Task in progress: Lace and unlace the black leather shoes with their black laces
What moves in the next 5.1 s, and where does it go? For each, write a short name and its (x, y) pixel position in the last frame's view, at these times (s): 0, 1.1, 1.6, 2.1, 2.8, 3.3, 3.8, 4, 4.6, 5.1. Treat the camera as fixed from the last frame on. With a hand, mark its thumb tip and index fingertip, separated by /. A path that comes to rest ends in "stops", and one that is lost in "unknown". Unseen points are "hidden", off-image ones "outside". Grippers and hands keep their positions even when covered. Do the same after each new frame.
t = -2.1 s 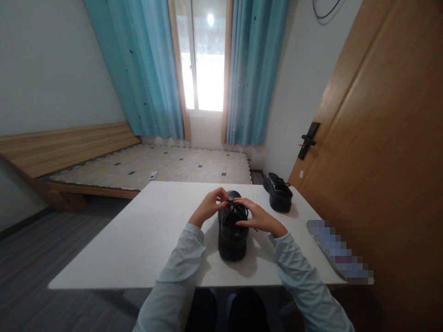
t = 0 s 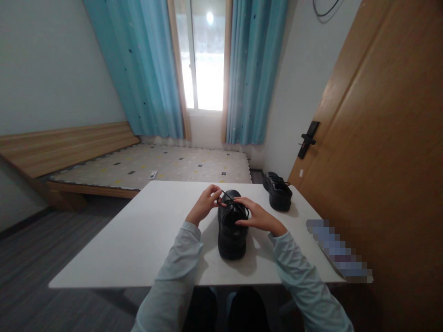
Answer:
black shoelace: (226, 197) (229, 201) (236, 203) (237, 203) (238, 203) (241, 202) (241, 203) (241, 203) (244, 200) (247, 198)
left hand: (224, 191)/(220, 193) (228, 196)/(225, 198) (228, 196)/(227, 197) (231, 202)/(232, 202) stops
right hand: (236, 224)/(232, 202) (239, 207)/(235, 200) (243, 205)/(241, 205) (239, 204)/(242, 205) (240, 200)/(242, 201) (244, 201)/(247, 196) (244, 201)/(243, 200) (246, 200)/(242, 200) (251, 198)/(245, 197) (254, 193)/(257, 197)

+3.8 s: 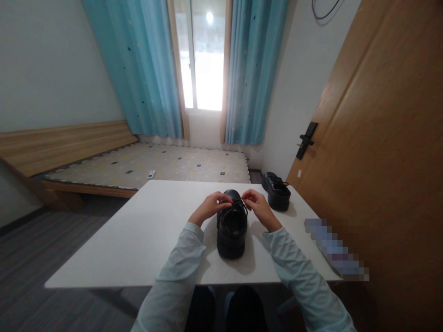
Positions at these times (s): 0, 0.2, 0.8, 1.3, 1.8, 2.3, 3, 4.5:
black shoelace: (241, 203) (241, 203) (243, 200) (246, 198) (248, 196) (250, 195) (248, 201) (231, 201)
right hand: (244, 201)/(243, 200) (245, 200)/(242, 200) (250, 198)/(245, 197) (254, 193)/(257, 197) (253, 191)/(257, 192) (259, 191)/(259, 193) (249, 207)/(245, 197) (236, 218)/(234, 198)

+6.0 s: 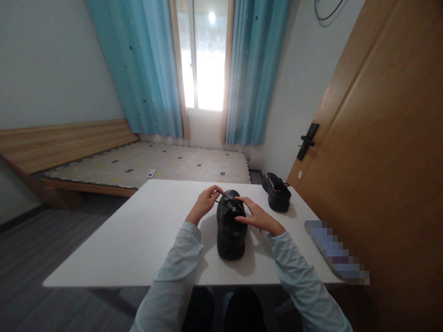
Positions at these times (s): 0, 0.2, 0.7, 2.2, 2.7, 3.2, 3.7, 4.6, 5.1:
black shoelace: (224, 196) (224, 197) (222, 194) (239, 202) (240, 204) (241, 203) (242, 203) (245, 204) (247, 201)
left hand: (219, 194)/(223, 195) (217, 194)/(221, 194) (216, 188)/(217, 186) (227, 198)/(227, 198) (228, 201)/(227, 200) (227, 201)/(228, 198) (227, 201)/(230, 199) (225, 196)/(229, 200) (225, 195)/(229, 200)
right hand: (236, 219)/(234, 198) (236, 219)/(234, 199) (236, 219)/(234, 198) (244, 201)/(243, 200) (240, 202)/(242, 204) (240, 197)/(243, 200) (242, 201)/(246, 195) (244, 203)/(244, 204) (255, 200)/(259, 200)

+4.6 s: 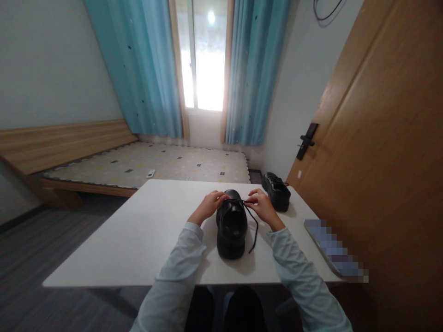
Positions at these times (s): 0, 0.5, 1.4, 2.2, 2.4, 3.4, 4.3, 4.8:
black shoelace: (245, 204) (247, 201) (248, 200) (247, 196) (248, 196) (240, 199) (232, 199) (227, 195)
left hand: (226, 196)/(229, 200) (226, 195)/(229, 200) (227, 196)/(229, 200) (228, 200)/(229, 200) (227, 199)/(229, 200) (227, 202)/(225, 202) (228, 199)/(225, 200) (222, 195)/(219, 193)
right hand: (245, 203)/(245, 204) (255, 199)/(259, 200) (257, 191)/(260, 193) (259, 192)/(260, 193) (256, 193)/(257, 194) (234, 216)/(236, 193) stops

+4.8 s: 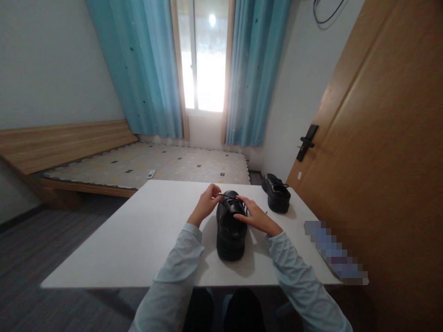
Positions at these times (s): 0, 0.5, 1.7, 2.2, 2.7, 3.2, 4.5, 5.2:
black shoelace: (226, 196) (222, 195) (217, 195) (213, 191) (218, 193) (228, 199) (227, 198) (221, 191)
left hand: (221, 196)/(219, 194) (222, 193)/(219, 191) (210, 193)/(209, 194) (206, 186)/(202, 187) (218, 187)/(214, 188) (229, 202)/(228, 197) (222, 199)/(221, 200) (218, 189)/(217, 192)

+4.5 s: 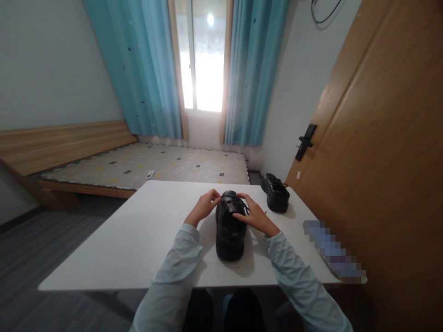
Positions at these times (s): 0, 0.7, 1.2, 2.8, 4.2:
black shoelace: (226, 198) (220, 191) (222, 199) (203, 194) (202, 193)
left hand: (221, 199)/(220, 200) (217, 189)/(215, 192) (221, 202)/(220, 202) (183, 178)/(183, 183) (197, 181)/(199, 186)

